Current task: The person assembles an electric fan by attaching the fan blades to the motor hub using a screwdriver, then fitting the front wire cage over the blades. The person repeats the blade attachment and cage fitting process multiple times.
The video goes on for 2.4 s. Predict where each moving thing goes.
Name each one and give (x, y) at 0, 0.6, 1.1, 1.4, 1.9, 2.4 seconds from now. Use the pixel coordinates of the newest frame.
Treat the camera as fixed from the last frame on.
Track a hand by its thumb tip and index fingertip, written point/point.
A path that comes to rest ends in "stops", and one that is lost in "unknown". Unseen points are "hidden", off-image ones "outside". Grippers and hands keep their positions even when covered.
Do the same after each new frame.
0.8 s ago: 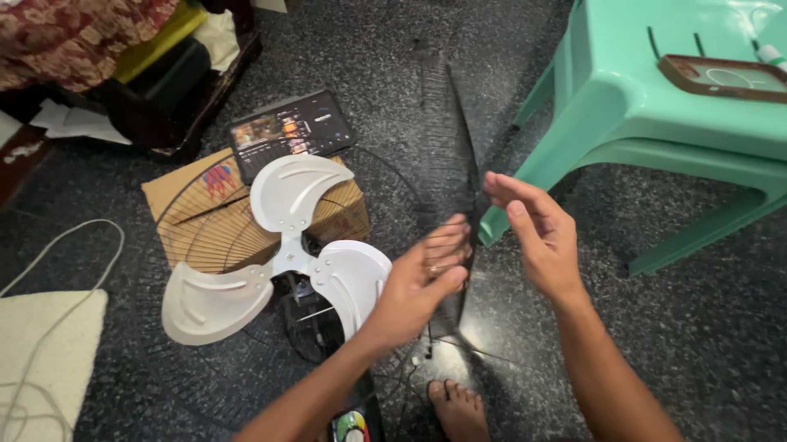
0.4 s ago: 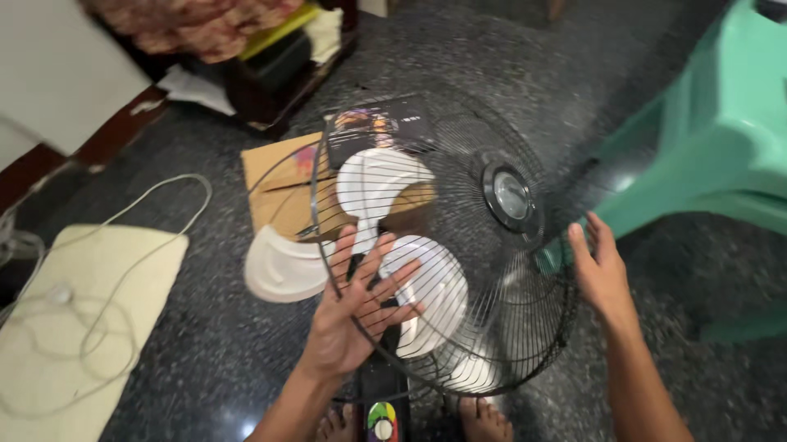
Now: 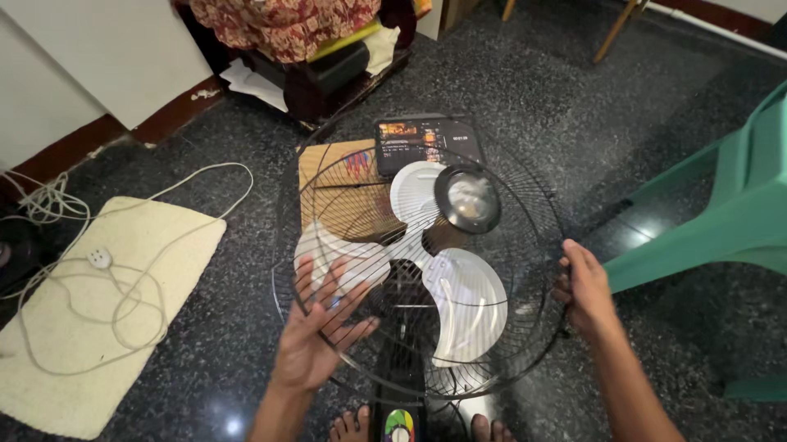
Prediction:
black wire front fan cage: (437, 255) (417, 256) (413, 255) (411, 256) (411, 261) (417, 263)
left hand: (318, 304)/(314, 258) (302, 302)/(302, 327) (300, 309)/(287, 338) (292, 255)/(265, 248) (316, 228)/(275, 224) (327, 236)/(280, 230)
right hand: (570, 246)/(563, 246) (537, 229)/(548, 220) (531, 230)/(543, 223) (528, 234)/(539, 225) (523, 239)/(541, 227) (525, 238)/(546, 228)

